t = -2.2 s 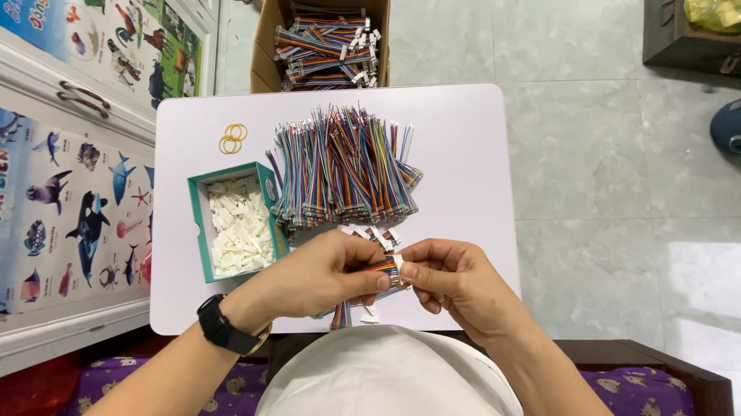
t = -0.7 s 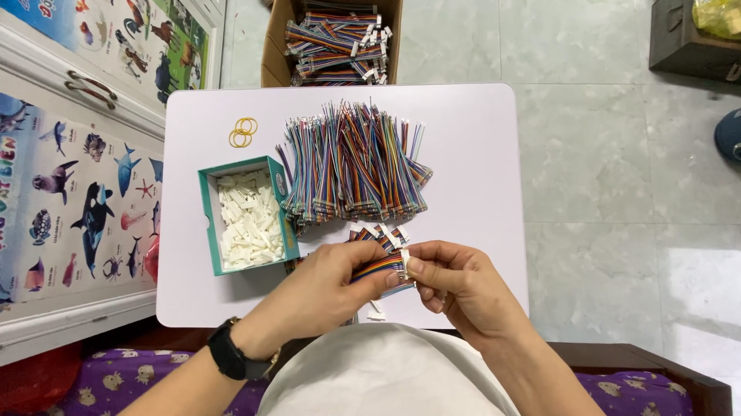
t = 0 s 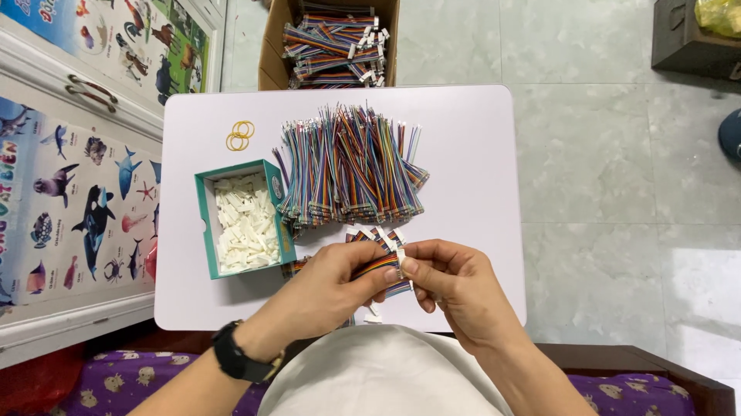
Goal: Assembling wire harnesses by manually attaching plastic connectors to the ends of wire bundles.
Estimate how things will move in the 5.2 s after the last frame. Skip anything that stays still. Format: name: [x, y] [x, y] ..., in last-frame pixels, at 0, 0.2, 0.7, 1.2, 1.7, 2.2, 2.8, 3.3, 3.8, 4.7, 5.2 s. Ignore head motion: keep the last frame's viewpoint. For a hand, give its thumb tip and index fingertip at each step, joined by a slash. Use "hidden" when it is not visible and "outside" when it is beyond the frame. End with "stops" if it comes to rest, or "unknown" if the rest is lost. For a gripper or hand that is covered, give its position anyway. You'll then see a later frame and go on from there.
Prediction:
rainbow ribbon cable: [370, 267] [370, 267] [370, 269] [376, 274] [363, 277] [361, 254] hidden hidden hidden hidden hidden
rainbow ribbon cable: hidden hidden hidden hidden hidden hidden [392, 178] [375, 178] [368, 213] [363, 286] [360, 296]
left hand: [394, 273]/[392, 288] [383, 275]/[376, 289] [390, 283]/[383, 292] [384, 269]/[375, 278] [375, 276]/[370, 288] [367, 263]/[368, 241] [391, 221]/[403, 214] [397, 233]/[407, 232] [335, 158]/[357, 161] [398, 250]/[404, 255] [399, 259]/[395, 269]
right hand: [407, 268]/[401, 258] [408, 268]/[403, 255] [410, 269]/[403, 257] [407, 277]/[398, 266] [394, 280]/[388, 273] [396, 221]/[412, 219] [403, 230]/[401, 241] [397, 250]/[389, 259] [399, 278]/[394, 287] [417, 209]/[408, 237] [413, 211]/[388, 230]

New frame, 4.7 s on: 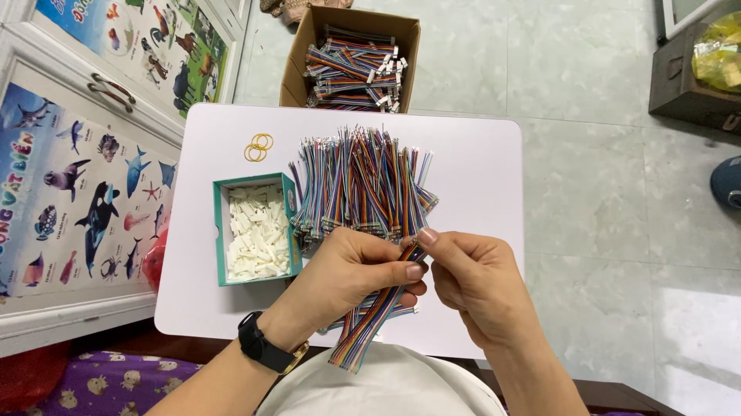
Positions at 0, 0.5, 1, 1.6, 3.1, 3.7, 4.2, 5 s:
rainbow ribbon cable: [376, 306] [373, 316] [366, 321] [362, 316] [352, 332] [342, 321] [341, 313] [341, 312]
white plastic connector: hidden hidden hidden hidden [399, 294] [416, 298] [417, 293] [412, 289]
left hand: [414, 274]/[418, 279] [414, 283]/[410, 292] [408, 279]/[416, 287] [409, 269]/[420, 270] [399, 315]/[409, 321] [394, 319]/[392, 330] [398, 306]/[395, 323] [399, 304]/[392, 317]
right hand: [433, 235]/[422, 261] [430, 237]/[403, 252] [415, 252]/[396, 257] [437, 246]/[429, 280] [409, 301]/[388, 293] [427, 298]/[406, 288] [428, 297]/[405, 282] [419, 297]/[407, 282]

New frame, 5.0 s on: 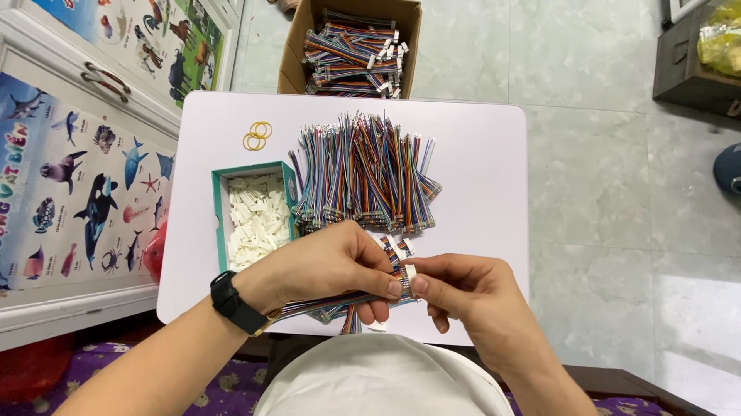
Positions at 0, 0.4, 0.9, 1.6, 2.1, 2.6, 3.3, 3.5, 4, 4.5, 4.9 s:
rainbow ribbon cable: [338, 302] [341, 307] [360, 289] [362, 275] hidden hidden hidden hidden hidden hidden hidden
bunch of wire harnesses with white connectors: [382, 257] [382, 257] [382, 257] [382, 257] [349, 273] [340, 249] [363, 250] [365, 268] [346, 143] [345, 93] [318, 68]
left hand: [397, 293]/[390, 306] [395, 290]/[394, 310] [402, 282]/[391, 305] [375, 256]/[373, 267] [350, 297]/[337, 240] [339, 285]/[327, 280] [340, 286]/[348, 278] [338, 300]/[338, 284] [317, 195]/[323, 183] [336, 105]/[332, 56] [256, 185]/[245, 163]
right hand: [418, 286]/[406, 272] [416, 285]/[404, 277] [418, 278]/[411, 270] [414, 252]/[411, 250] [395, 315]/[418, 288] [385, 307]/[387, 296] [388, 285]/[391, 271] [388, 290]/[392, 277] [381, 292]/[387, 289] [381, 298]/[386, 299] [373, 302]/[373, 297]

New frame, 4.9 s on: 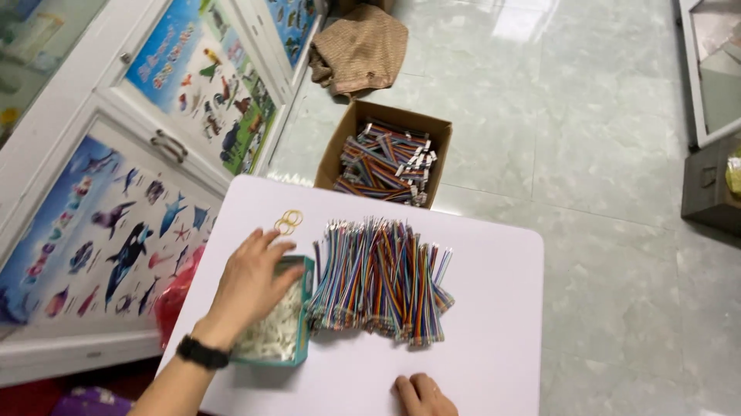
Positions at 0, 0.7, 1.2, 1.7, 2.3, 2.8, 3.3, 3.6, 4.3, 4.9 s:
teal box of white connectors: [273, 318] [272, 314] [274, 308] [274, 322] [253, 338] [268, 334] stops
handful of white connectors: hidden hidden hidden hidden [317, 312] [427, 330] [392, 353] hidden hidden hidden
rainbow ribbon cable: hidden hidden hidden hidden hidden hidden [364, 324] [381, 296] [344, 365] [336, 399]
left hand: [304, 271]/[293, 247] [248, 294]/[256, 274] [253, 312]/[256, 295] [254, 309]/[261, 295] [263, 280]/[267, 268] [374, 310]/[357, 295] [375, 340]/[376, 335] [370, 339]/[374, 348] [372, 311]/[385, 313] [383, 366]/[384, 374]
right hand: [401, 388]/[401, 383] [283, 301]/[280, 326] [264, 347]/[284, 344] [288, 271]/[281, 294] [298, 294]/[301, 287] [430, 297]/[414, 291] [378, 315]/[370, 330] [375, 350]/[376, 368] [390, 392]/[383, 392] [399, 334]/[394, 365]

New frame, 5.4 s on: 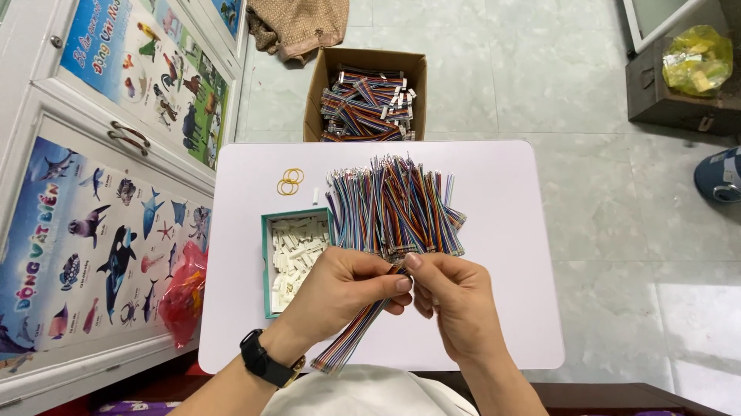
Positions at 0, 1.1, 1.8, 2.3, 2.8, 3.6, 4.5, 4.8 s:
handful of white connectors: hidden [432, 299] [427, 330] [444, 324] [448, 324] [448, 302] stops
rainbow ribbon cable: [361, 319] [360, 307] [353, 330] [346, 322] [346, 319] [349, 317] [357, 306] [356, 310]
left hand: [403, 286]/[408, 290] [395, 277]/[405, 282] [396, 312]/[407, 315] [394, 316]/[396, 324] [394, 314]/[395, 324] [397, 315]/[391, 322] [401, 304]/[391, 322] [394, 304]/[395, 321]
right hand: [416, 260]/[408, 278] [431, 261]/[398, 248] [406, 303]/[391, 305] [420, 304]/[405, 300] [421, 305]/[405, 300] [416, 304]/[409, 300] [419, 301]/[416, 296] [414, 305]/[409, 303]

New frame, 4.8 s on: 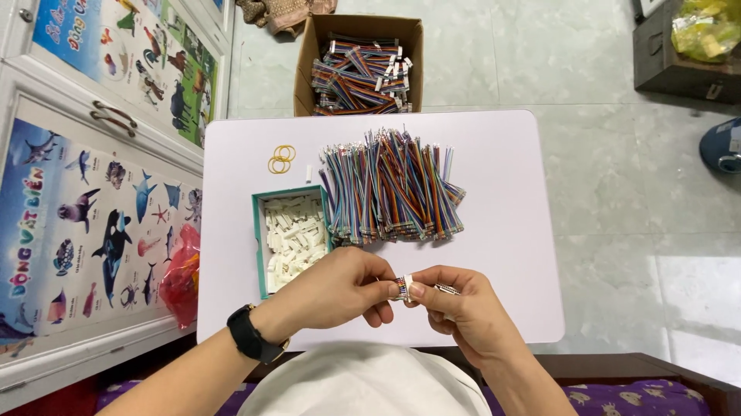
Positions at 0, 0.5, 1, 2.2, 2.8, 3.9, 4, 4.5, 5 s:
handful of white connectors: [446, 290] [443, 291] [448, 290] [436, 306] [431, 309] [433, 307] [428, 307] [438, 310] [437, 309]
rainbow ribbon cable: [353, 296] [353, 294] [354, 298] [336, 273] [335, 277] [341, 278] [341, 284] [339, 272] [338, 273]
white plastic connector: [409, 287] [406, 285] [410, 284] [405, 271] [402, 272] [405, 271] [399, 273] [408, 269] [406, 269]
left hand: [393, 289]/[393, 307] [390, 291]/[390, 308] [403, 293]/[399, 312] [381, 280]/[384, 272] [387, 285]/[392, 280] [391, 291]/[397, 283] [386, 292]/[390, 285] [390, 294]/[390, 286] [390, 295]/[391, 291]
right hand: [413, 290]/[409, 288] [410, 292]/[407, 284] [416, 290]/[411, 286] [415, 269]/[403, 267] [409, 271]/[402, 269] [411, 273]/[404, 267] [404, 276]/[398, 268] [414, 274]/[407, 267] [412, 272]/[405, 265]

